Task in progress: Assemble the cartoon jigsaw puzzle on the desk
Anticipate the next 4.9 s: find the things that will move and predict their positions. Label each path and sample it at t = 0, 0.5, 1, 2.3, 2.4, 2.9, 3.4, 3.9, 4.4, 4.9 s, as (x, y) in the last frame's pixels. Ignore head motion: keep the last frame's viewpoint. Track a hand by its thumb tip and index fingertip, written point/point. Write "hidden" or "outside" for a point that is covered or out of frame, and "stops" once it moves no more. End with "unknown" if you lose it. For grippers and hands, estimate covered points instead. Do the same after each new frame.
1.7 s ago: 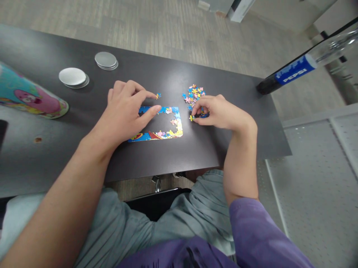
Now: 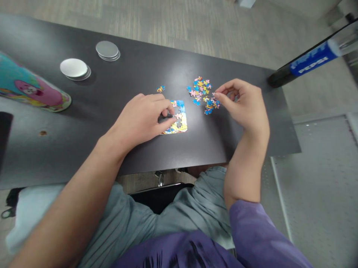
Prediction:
yellow, white and dark jigsaw piece: hidden hidden (198, 100) (179, 119) (179, 119) (179, 120) (179, 121) (179, 119) (178, 122) hidden
right hand: (214, 95)/(216, 96) (204, 102)/(206, 100) (199, 107)/(201, 102) (177, 122)/(182, 117) (177, 123)/(181, 117) (177, 123)/(179, 121) (179, 123)/(178, 122) (177, 122)/(180, 119) (180, 122)/(181, 124) (199, 103)/(200, 106)

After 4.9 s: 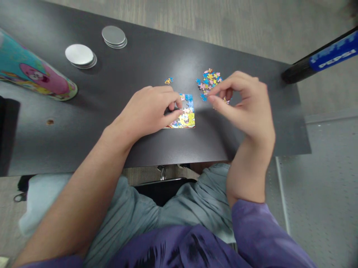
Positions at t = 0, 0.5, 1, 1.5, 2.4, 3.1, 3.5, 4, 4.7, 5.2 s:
pink and white patterned jigsaw piece: hidden (232, 98) (232, 98) (232, 98) (225, 100) (213, 85) (181, 95) (180, 102) stops
left hand: (178, 112)/(177, 112) (160, 91)/(158, 94) (161, 93)/(159, 96) (163, 93)/(160, 96) (164, 95)/(160, 97) (164, 95)/(165, 97) (166, 99)/(168, 101) (172, 106)/(174, 103) (175, 105)/(175, 102) (173, 102)/(174, 103)
right hand: (209, 97)/(209, 100) (229, 102)/(229, 99) (221, 104)/(223, 99) (221, 102)/(221, 99) (220, 106)/(220, 98) (200, 95)/(204, 86) (174, 107)/(185, 101) (177, 103)/(184, 101) (180, 103)/(184, 99) (177, 105)/(184, 99)

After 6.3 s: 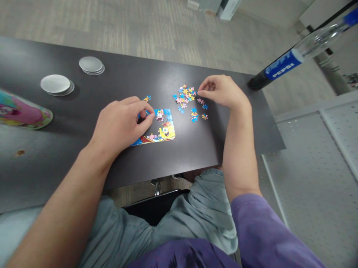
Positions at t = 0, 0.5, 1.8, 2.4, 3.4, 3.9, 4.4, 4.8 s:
plain pink jigsaw piece: (178, 100) (177, 100) (160, 112) (158, 112) (158, 113) (175, 89) (165, 101) (165, 101)
left hand: (150, 112)/(151, 117) (151, 113)/(151, 117) (154, 114)/(156, 111) (154, 114)/(155, 110) (156, 114)/(156, 112) (154, 115)/(155, 107) (150, 112)/(152, 113) (150, 111)/(152, 113)
right hand: (196, 96)/(201, 93) (176, 105)/(178, 100) (166, 94)/(171, 89) (177, 89)/(187, 87) (158, 110)/(167, 109) (168, 87)/(179, 91) (181, 91)/(185, 91) (184, 104)/(186, 100)

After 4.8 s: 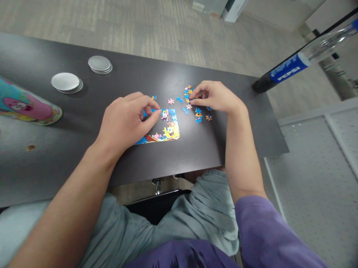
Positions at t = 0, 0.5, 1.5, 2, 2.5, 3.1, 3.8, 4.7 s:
pink jigsaw piece with dark markings: (189, 106) (188, 107) (164, 116) (161, 114) (159, 116) (158, 128) (158, 130) (157, 126)
left hand: (155, 110)/(157, 113) (155, 110)/(157, 112) (167, 124)/(160, 113) (157, 117)/(158, 115) (161, 115)/(157, 112) (158, 128)/(155, 124) (157, 128)/(154, 126) (156, 124)/(154, 122)
right hand: (189, 105)/(190, 101) (185, 112)/(189, 107) (161, 121)/(169, 109) (156, 121)/(165, 106) (155, 126)/(164, 112) (158, 115)/(164, 105) (154, 124)/(161, 113) (155, 120)/(162, 115)

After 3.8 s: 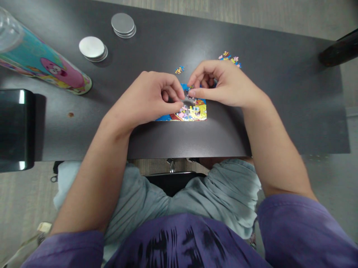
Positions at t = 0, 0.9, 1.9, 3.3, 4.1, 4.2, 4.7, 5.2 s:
left hand: (183, 106)/(180, 103) (183, 101)/(180, 98) (189, 110)/(183, 103) (188, 110)/(181, 107) (182, 110)/(175, 111) (181, 111)/(175, 111) (180, 100)/(174, 98) (176, 100)/(173, 101)
right hand: (181, 101)/(190, 88) (183, 96)/(189, 92) (183, 106)/(188, 101) (182, 110)/(187, 95) (184, 114)/(183, 106) (183, 114)/(185, 107) (177, 110)/(179, 107) (184, 112)/(182, 110)

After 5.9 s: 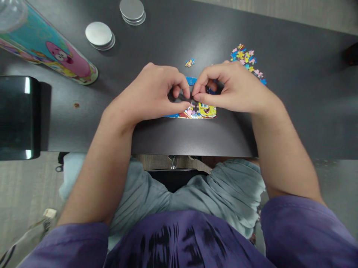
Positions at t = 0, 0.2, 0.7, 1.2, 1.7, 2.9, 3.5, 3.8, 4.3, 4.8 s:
pink and yellow jigsaw piece: hidden hidden hidden hidden (238, 68) (203, 85) (198, 85) (196, 85) (188, 103) (183, 103)
left hand: (189, 106)/(185, 103) (189, 106)/(187, 102) (184, 92)/(183, 91) (186, 108)/(178, 99) (185, 94)/(177, 93) (195, 101)/(192, 89) (204, 92)/(190, 85) (209, 105)/(188, 88) (181, 91)/(167, 82) (182, 92)/(172, 89)
right hand: (189, 102)/(196, 98) (197, 84)/(206, 81) (248, 46)/(251, 49) (239, 57)/(237, 54) (237, 74)/(237, 68) (200, 96)/(203, 78) (195, 89)/(199, 73) (194, 87)/(200, 78) (187, 102)/(187, 101) (182, 107)/(183, 105)

